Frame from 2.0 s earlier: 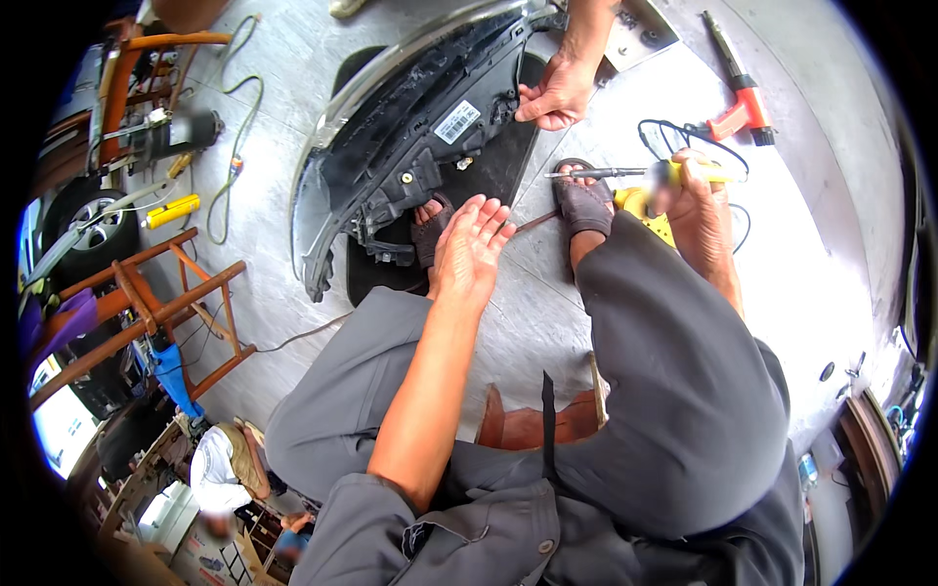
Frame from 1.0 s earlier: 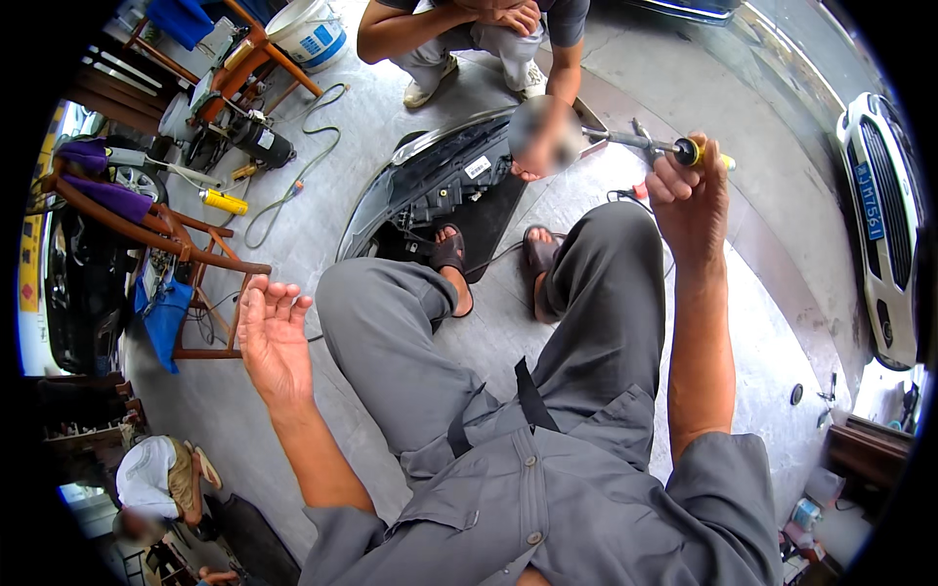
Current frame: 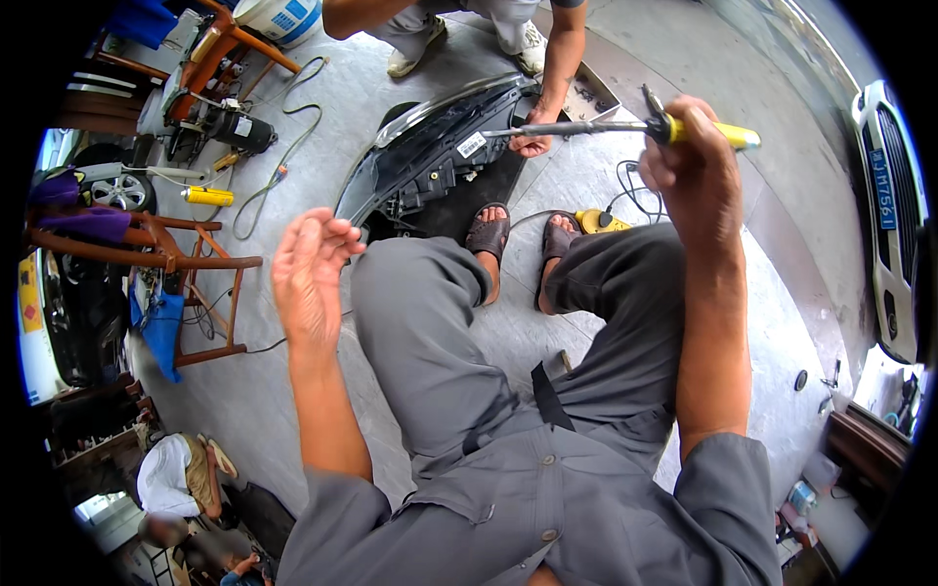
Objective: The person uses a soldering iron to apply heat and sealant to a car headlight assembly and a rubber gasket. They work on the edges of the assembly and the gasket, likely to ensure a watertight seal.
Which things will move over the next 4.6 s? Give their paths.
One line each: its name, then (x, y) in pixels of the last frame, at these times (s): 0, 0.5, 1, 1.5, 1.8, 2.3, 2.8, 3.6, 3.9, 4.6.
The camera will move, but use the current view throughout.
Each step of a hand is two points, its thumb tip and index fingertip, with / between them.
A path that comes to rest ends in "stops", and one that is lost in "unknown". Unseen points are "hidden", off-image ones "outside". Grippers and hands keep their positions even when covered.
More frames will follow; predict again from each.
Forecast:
yellow-handled soldering iron: (664, 129) (691, 163) (671, 160) (655, 161) (611, 161) (585, 156) (569, 154) (560, 156) (558, 164) (549, 180)
left hand: (312, 225)/(328, 212) (483, 189)/(491, 192) (501, 172)/(505, 171) (502, 161)/(505, 161) stops
right hand: (699, 117)/(663, 104) (714, 148)/(691, 146) (692, 146)/(673, 149) (670, 150)/(653, 145) (624, 155)/(613, 155) (594, 151)/(590, 152) (575, 150)/(574, 150) (567, 153)/(565, 154) (566, 159)/(564, 162) (557, 182)/(556, 180)

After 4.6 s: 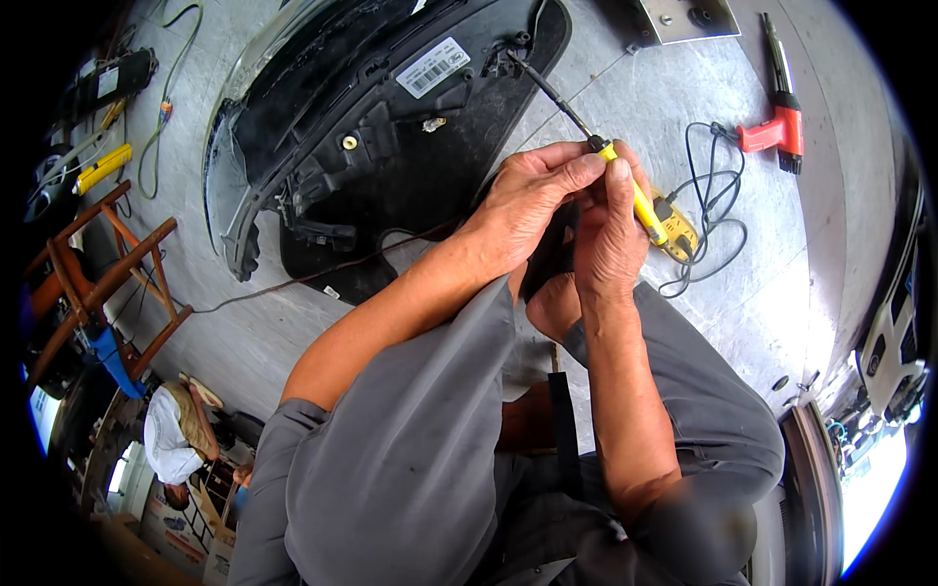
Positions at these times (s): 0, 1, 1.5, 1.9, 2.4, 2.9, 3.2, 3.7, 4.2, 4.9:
yellow-handled soldering iron: (602, 148) (601, 159) (600, 152) (599, 148) (608, 144) (602, 148) (606, 153) (603, 147) (640, 150) (631, 121)
left hand: (593, 159)/(611, 162) (593, 174)/(607, 174) (590, 164)/(605, 164) (592, 162)/(608, 157) (601, 157)/(612, 150) (596, 163)/(608, 157) (597, 168)/(609, 162) (597, 161)/(609, 156) (539, 122)/(552, 112) (487, 86)/(499, 85)
right hand: (620, 167)/(613, 146) (621, 180)/(610, 156) (618, 172)/(606, 149) (617, 169)/(606, 145) (626, 165)/(615, 140) (621, 166)/(609, 144) (625, 171)/(612, 149) (622, 165)/(610, 142) (654, 170)/(645, 144) (654, 118)/(642, 123)

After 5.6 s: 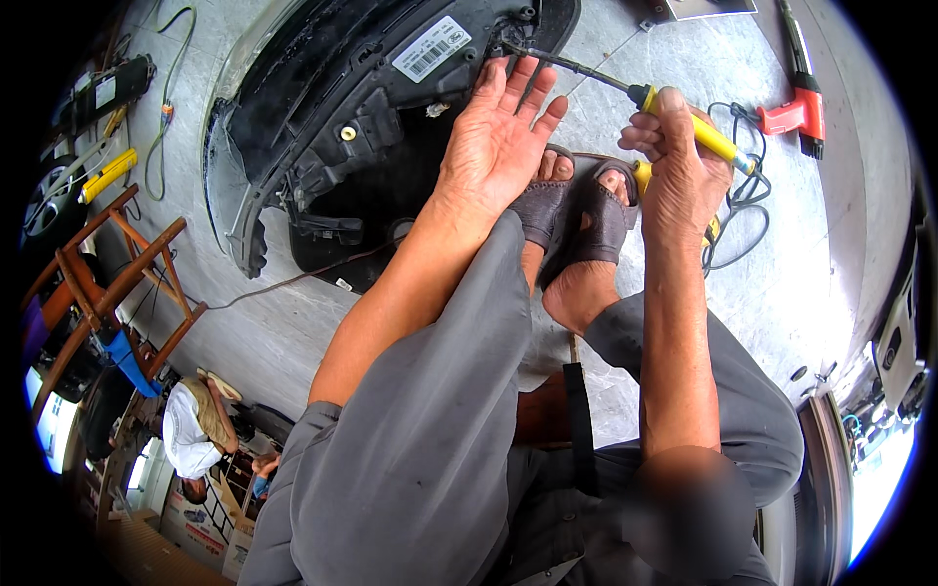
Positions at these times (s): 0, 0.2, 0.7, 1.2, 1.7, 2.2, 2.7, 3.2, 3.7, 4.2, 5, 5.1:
yellow-handled soldering iron: (645, 98) (644, 98) (644, 97) (643, 112) (630, 118) (625, 116) (622, 118) (621, 120) (621, 122) (620, 121) (638, 131) (639, 136)
left hand: (492, 68)/(506, 64) (490, 66)/(507, 64) (488, 67)/(505, 63) (561, 122)/(593, 124) (618, 152)/(632, 138) (618, 145)/(631, 134) (613, 139)/(623, 130) (613, 141)/(620, 131) (614, 142)/(622, 133) (609, 144)/(621, 134) (590, 134)/(604, 132) (592, 139)/(604, 136)
right hand: (668, 95)/(657, 101) (669, 95)/(655, 99) (670, 97)/(656, 97) (669, 120)/(654, 109) (647, 136)/(644, 114) (640, 136)/(638, 115) (637, 140)/(634, 116) (635, 142)/(630, 118) (634, 147)/(633, 120) (634, 146)/(630, 120) (658, 155)/(646, 126) (658, 159)/(645, 130)

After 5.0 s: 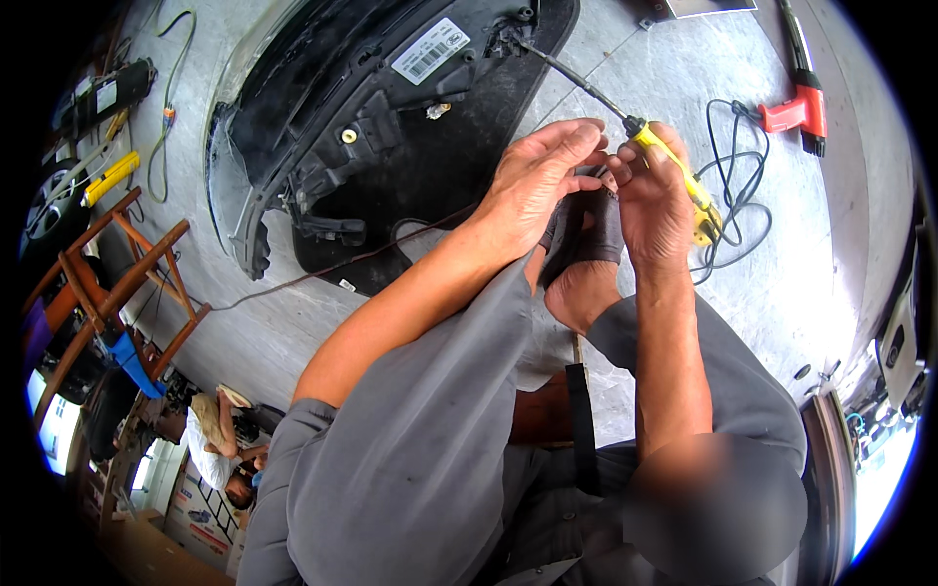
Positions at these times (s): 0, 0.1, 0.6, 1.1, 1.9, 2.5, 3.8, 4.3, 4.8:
yellow-handled soldering iron: (639, 130) (640, 135) (617, 125) (621, 107) (618, 111) (618, 111) (640, 97) (634, 102) (634, 102)
left hand: (591, 133)/(606, 131) (593, 138)/(605, 135) (592, 141)/(605, 136) (597, 130)/(608, 123) (594, 134)/(602, 127) (593, 134)/(602, 127) (617, 144)/(628, 141) stops
right hand: (659, 154)/(647, 125) (659, 157)/(646, 129) (648, 140)/(626, 118) (651, 116)/(626, 98) (647, 121)/(623, 101) (650, 124)/(626, 103) (664, 102)/(653, 91) stops

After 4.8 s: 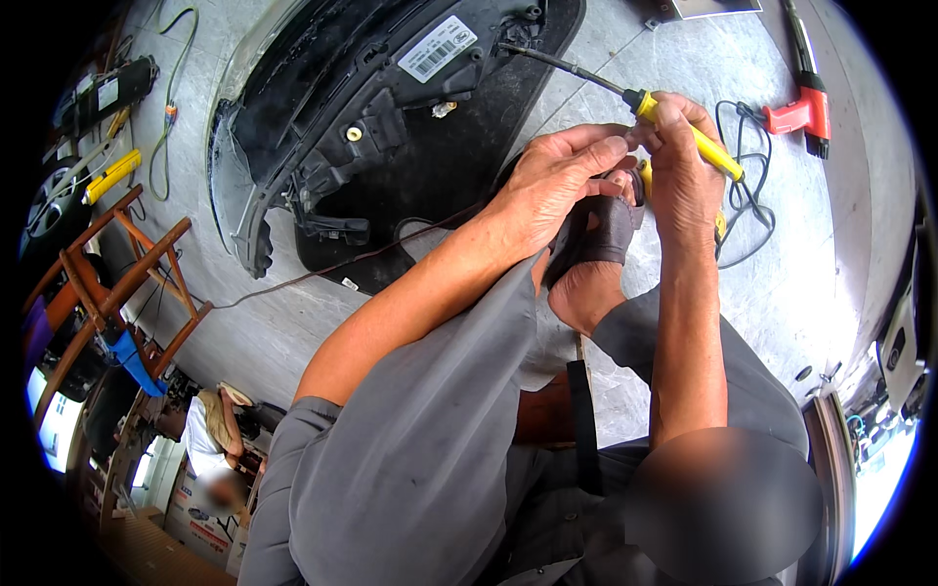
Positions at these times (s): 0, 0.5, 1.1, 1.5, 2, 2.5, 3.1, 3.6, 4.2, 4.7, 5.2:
yellow-handled soldering iron: (640, 103) (635, 104) (636, 107) (696, 132) (701, 145) (650, 123) (642, 119) (640, 126) (640, 125) (703, 145) (691, 145)
left hand: (621, 143)/(638, 140) (620, 145)/(636, 141) (618, 142)/(638, 141) (561, 105)/(578, 101) (509, 56)/(524, 57) (497, 69)/(517, 61) (491, 66)/(515, 61) (489, 68)/(513, 59) (490, 66)/(516, 59) (531, 58)/(542, 54) (534, 54)/(545, 44)
right hand: (668, 109)/(656, 97) (667, 103)/(655, 100) (662, 110)/(654, 104) (724, 142)/(705, 125) (729, 154)/(711, 139) (675, 131)/(663, 119) (671, 125)/(660, 118) (664, 135)/(657, 126) (667, 133)/(658, 125) (738, 160)/(716, 143) (723, 156)/(704, 143)

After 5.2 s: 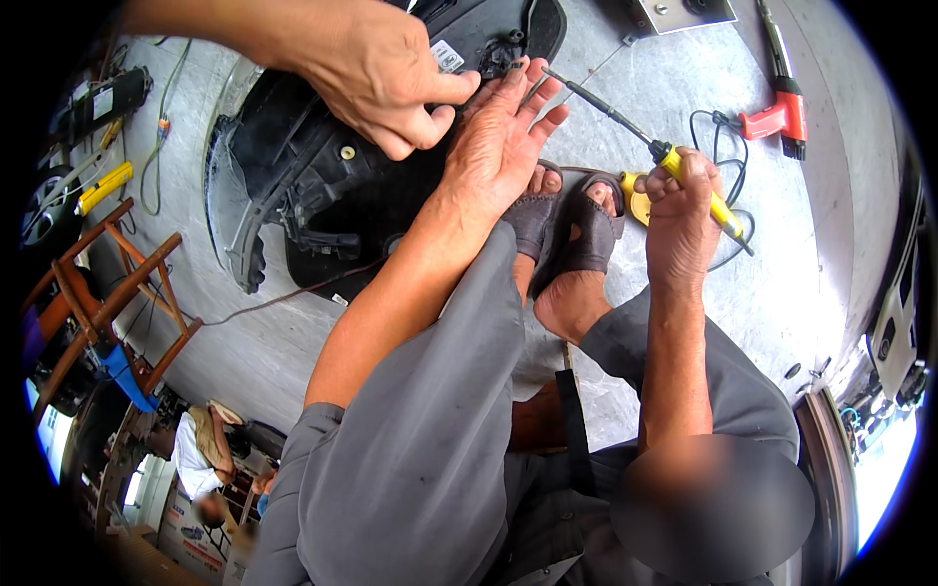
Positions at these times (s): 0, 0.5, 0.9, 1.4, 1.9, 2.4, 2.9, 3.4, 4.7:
yellow-handled soldering iron: (665, 155) (678, 158) (711, 176) (809, 332) hidden hidden hidden hidden (798, 543)
left hand: (516, 75)/(527, 64) (551, 170)/(558, 167) (553, 225)/(562, 217) (496, 251)/(502, 237) (464, 363)/(472, 353) (458, 359)/(464, 345) (466, 327)/(471, 321) (257, 405)/(262, 340) (744, 585)/(762, 545)
right hand: (697, 164)/(678, 153) (708, 168)/(688, 155) (743, 188)/(717, 166) (841, 340)/(820, 317) unknown

